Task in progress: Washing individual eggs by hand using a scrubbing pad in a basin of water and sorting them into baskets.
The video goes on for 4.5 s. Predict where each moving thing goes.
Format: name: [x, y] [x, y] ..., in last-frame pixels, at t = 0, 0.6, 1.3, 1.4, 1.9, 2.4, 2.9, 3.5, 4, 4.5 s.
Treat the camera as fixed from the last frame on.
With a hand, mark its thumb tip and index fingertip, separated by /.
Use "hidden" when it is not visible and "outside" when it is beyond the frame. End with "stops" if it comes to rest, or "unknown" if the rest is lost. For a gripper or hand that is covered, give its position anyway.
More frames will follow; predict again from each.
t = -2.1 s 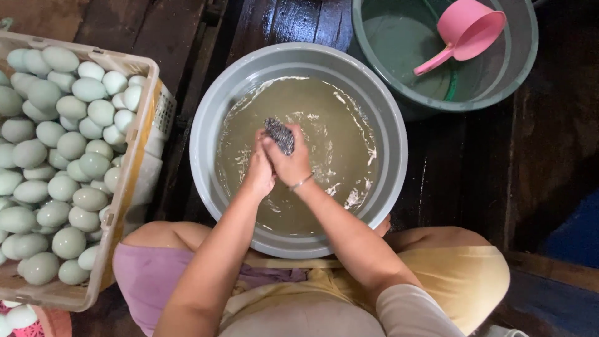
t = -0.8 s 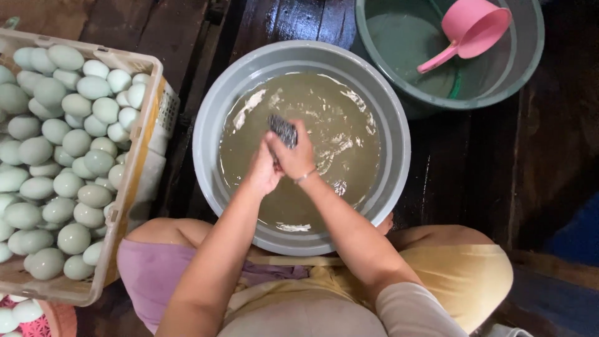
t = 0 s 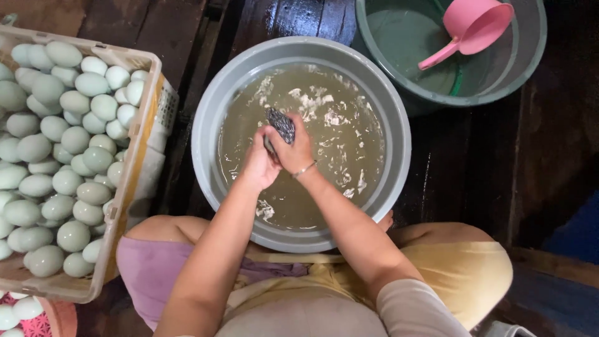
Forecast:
steel wool scrubbing pad: [280, 126] [311, 120] [309, 119] [297, 126] [283, 132] [309, 132] [294, 127] hidden hidden hidden
pale green duck egg: [269, 144] [281, 147] [280, 145] [276, 144] [273, 151] [267, 148] [279, 150] hidden hidden [39, 143]
left hand: [264, 118]/[279, 135] [269, 128]/[294, 138] [265, 125]/[286, 142] [262, 124]/[282, 140] [270, 126]/[281, 147] [258, 138]/[267, 135] [271, 134]/[284, 138] [295, 164]/[284, 159] [284, 159]/[280, 154] [81, 146]/[48, 136]
right hand: [272, 124]/[286, 119] [296, 119]/[316, 118] [295, 116]/[310, 122] [286, 124]/[296, 119] [277, 121]/[291, 122] [296, 136]/[314, 129] [278, 126]/[292, 122] [302, 145]/[320, 142] [286, 181]/[312, 171] [321, 175]/[325, 176]

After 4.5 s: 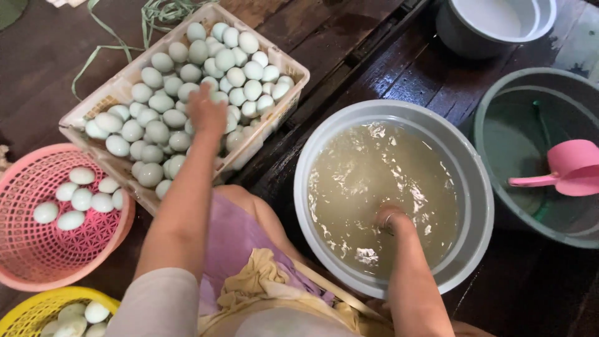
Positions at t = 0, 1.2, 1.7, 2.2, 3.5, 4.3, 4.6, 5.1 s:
pale green duck egg: [209, 87] [202, 104] stops
left hand: [222, 102]/[209, 85] [360, 172]/[364, 181] [362, 167]/[369, 179] [357, 163]/[362, 176] [359, 166]/[364, 175] [358, 163]/[361, 173] [364, 165]/[365, 173] [360, 158]/[368, 168]
right hand: [377, 222]/[380, 225] [367, 162]/[379, 164] [373, 164]/[390, 165] [367, 167]/[376, 165] [368, 168]/[386, 163] [368, 165]/[378, 160] [370, 167]/[385, 160] [368, 179]/[387, 176]

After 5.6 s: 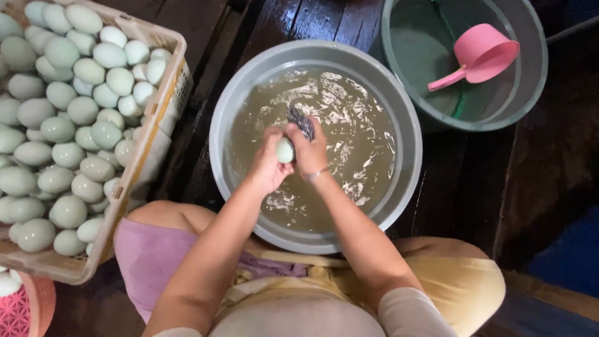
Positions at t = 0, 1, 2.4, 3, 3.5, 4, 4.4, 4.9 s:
steel wool scrubbing pad: [300, 123] [312, 139] [299, 136] [310, 139] [303, 131] [297, 133] [305, 128] [291, 134]
left hand: [280, 128]/[286, 134] [280, 126]/[294, 132] [287, 129]/[302, 130] [272, 127]/[290, 137] [276, 131]/[289, 141] [277, 128]/[289, 141] [275, 132]/[289, 140] [275, 130]/[288, 133]
right hand: [282, 149]/[295, 131] [300, 149]/[314, 132] [286, 140]/[302, 122] [305, 152]/[316, 139] [287, 136]/[301, 124] [287, 136]/[304, 120] [287, 133]/[304, 120] [275, 144]/[294, 124]

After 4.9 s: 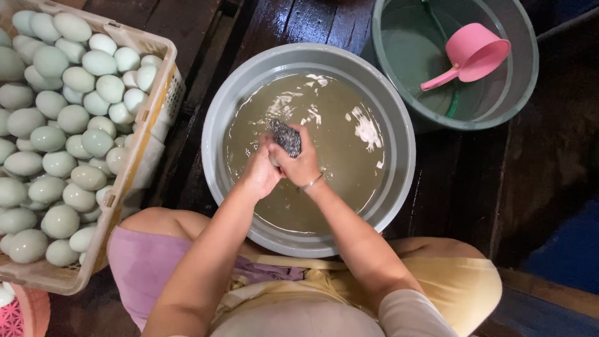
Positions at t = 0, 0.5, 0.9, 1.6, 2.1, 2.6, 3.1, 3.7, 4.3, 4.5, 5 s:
steel wool scrubbing pad: [285, 138] [306, 136] [283, 141] [299, 128] [290, 137] [306, 130] [308, 126] [302, 135] [318, 126] [307, 135] [294, 141]
pale green duck egg: [274, 157] [275, 150] [271, 156] [277, 153] [277, 158] [280, 155] [292, 156] [289, 156] [291, 153] [276, 149] [276, 155]
left hand: [269, 134]/[282, 136] [268, 127]/[284, 146] [266, 132]/[276, 146] [266, 133]/[281, 143] [271, 134]/[279, 145] [268, 131]/[287, 142] [276, 130]/[291, 138] [279, 135]/[285, 137] [284, 137]/[292, 133] [265, 130]/[285, 134] [269, 133]/[284, 147]
right hand: [270, 148]/[288, 128] [292, 143]/[311, 131] [273, 144]/[286, 126] [281, 136]/[295, 123] [277, 144]/[295, 125] [290, 137]/[313, 121] [295, 129]/[310, 125] [291, 143]/[300, 125] [297, 131]/[327, 117] [292, 142]/[309, 133] [276, 137]/[290, 124]

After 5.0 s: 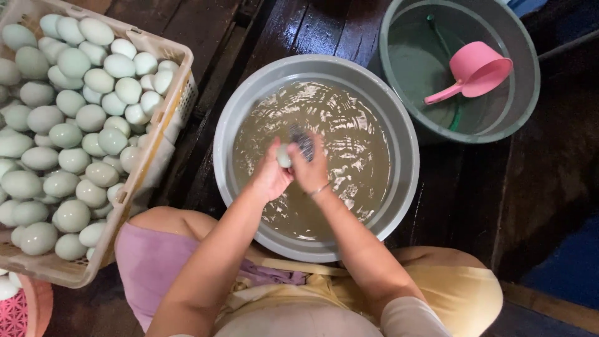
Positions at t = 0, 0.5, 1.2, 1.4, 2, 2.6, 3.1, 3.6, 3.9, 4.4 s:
steel wool scrubbing pad: [301, 143] [301, 139] [301, 132] [314, 148] hidden hidden hidden hidden hidden hidden
pale green duck egg: [285, 155] [282, 154] [283, 158] [292, 169] [251, 151] [198, 128] [69, 139] hidden hidden hidden
handful of pale duck eggs: [5, 278] [5, 278] [5, 278] [5, 278] [5, 278] [5, 278] [5, 278] [5, 278] [5, 278] outside
left hand: [278, 134]/[292, 148] [276, 134]/[289, 147] [280, 138]/[285, 143] [302, 149]/[297, 156] [286, 201]/[281, 196] [210, 129]/[204, 120] [101, 133]/[80, 137] outside [8, 278]/outside outside
right hand: [285, 138]/[298, 126] [283, 138]/[295, 128] [287, 136]/[298, 128] [303, 155]/[318, 143] [292, 211]/[308, 206] [329, 193]/[330, 193] [326, 208]/[326, 201] [326, 204]/[316, 184] [316, 204]/[325, 203] [317, 208]/[317, 192]

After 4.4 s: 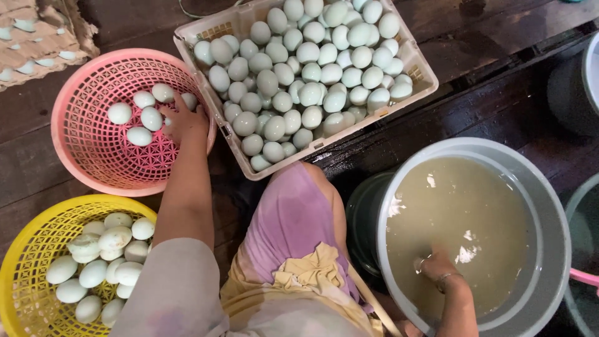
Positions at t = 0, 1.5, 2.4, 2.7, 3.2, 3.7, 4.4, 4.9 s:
handful of pale duck eggs: [180, 112] [172, 86] [221, 45] [220, 42] [229, 44] stops
left hand: [197, 103]/[171, 92] [174, 73]/[159, 75] [241, 53]/[229, 24] [238, 52]/[230, 22] [249, 54]/[259, 36] [256, 63]/[247, 35] [169, 88]/[139, 80] [174, 82]/[154, 88]
right hand: [419, 264]/[422, 250] [425, 263]/[424, 262] [423, 263]/[423, 243] [421, 258]/[420, 245] [421, 256]/[428, 233] unknown

